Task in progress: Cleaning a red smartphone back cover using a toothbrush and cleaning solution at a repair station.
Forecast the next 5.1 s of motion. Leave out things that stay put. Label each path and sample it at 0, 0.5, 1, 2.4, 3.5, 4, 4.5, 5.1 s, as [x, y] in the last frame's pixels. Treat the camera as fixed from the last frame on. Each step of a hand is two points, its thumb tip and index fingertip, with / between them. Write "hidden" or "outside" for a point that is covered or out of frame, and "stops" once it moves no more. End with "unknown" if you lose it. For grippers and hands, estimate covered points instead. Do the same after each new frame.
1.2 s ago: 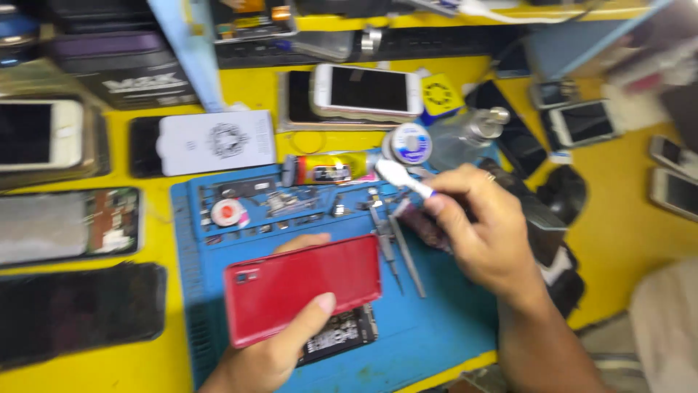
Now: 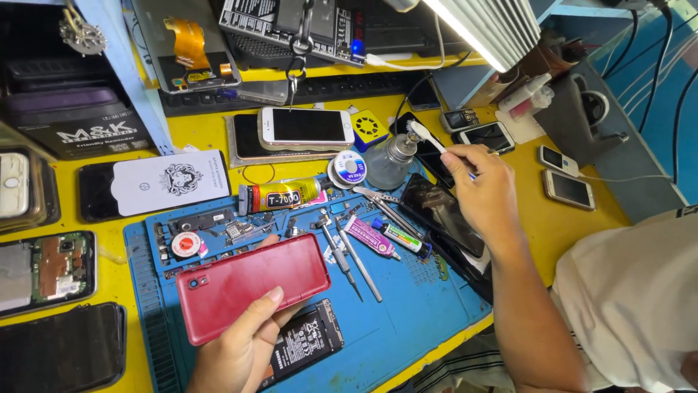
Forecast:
red smartphone back cover: [253, 287] [264, 291] [269, 300] [258, 301] [251, 299] [260, 299] [257, 300] [279, 312]
white and blue toothbrush: [449, 156] [349, 235] [315, 251] [324, 274] [338, 258] [340, 251] [321, 282] [335, 268]
left hand: [276, 288]/[264, 246] [289, 293]/[273, 243] [293, 298]/[278, 248] [295, 304]/[266, 249] [298, 311]/[254, 251] [301, 313]/[265, 252] [295, 315]/[259, 243] [310, 335]/[291, 262]
right hand: [447, 158]/[445, 151] [345, 243]/[341, 232] [320, 249]/[314, 244] [321, 274]/[318, 257] [330, 263]/[325, 254] [339, 253]/[333, 241] [326, 278]/[310, 276] [323, 279]/[320, 256]

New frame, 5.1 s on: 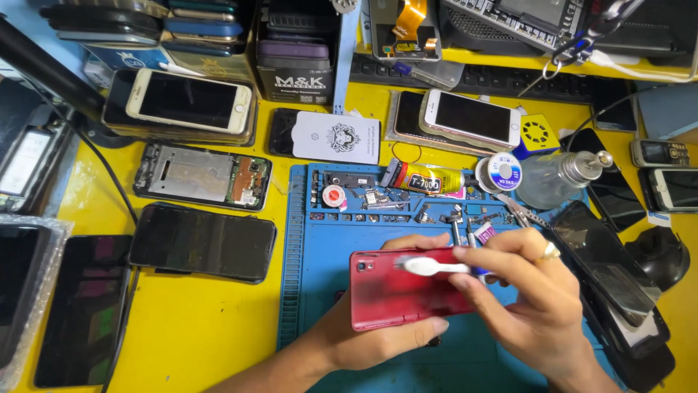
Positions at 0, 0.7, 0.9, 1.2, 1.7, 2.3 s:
red smartphone back cover: [412, 288] [429, 310] [429, 307] [367, 226] [316, 249] outside
white and blue toothbrush: [471, 269] [449, 268] [459, 261] [516, 205] [486, 249] [486, 249]
left hand: [438, 323]/[436, 246] [466, 354]/[473, 293] [462, 346]/[467, 274] [401, 262]/[381, 192] [298, 274]/[294, 198] outside
right hand: [458, 275]/[462, 251] [426, 265]/[412, 258] [429, 263]/[424, 245] [514, 222]/[509, 187] [420, 342]/[417, 318] [337, 325]/[331, 308]

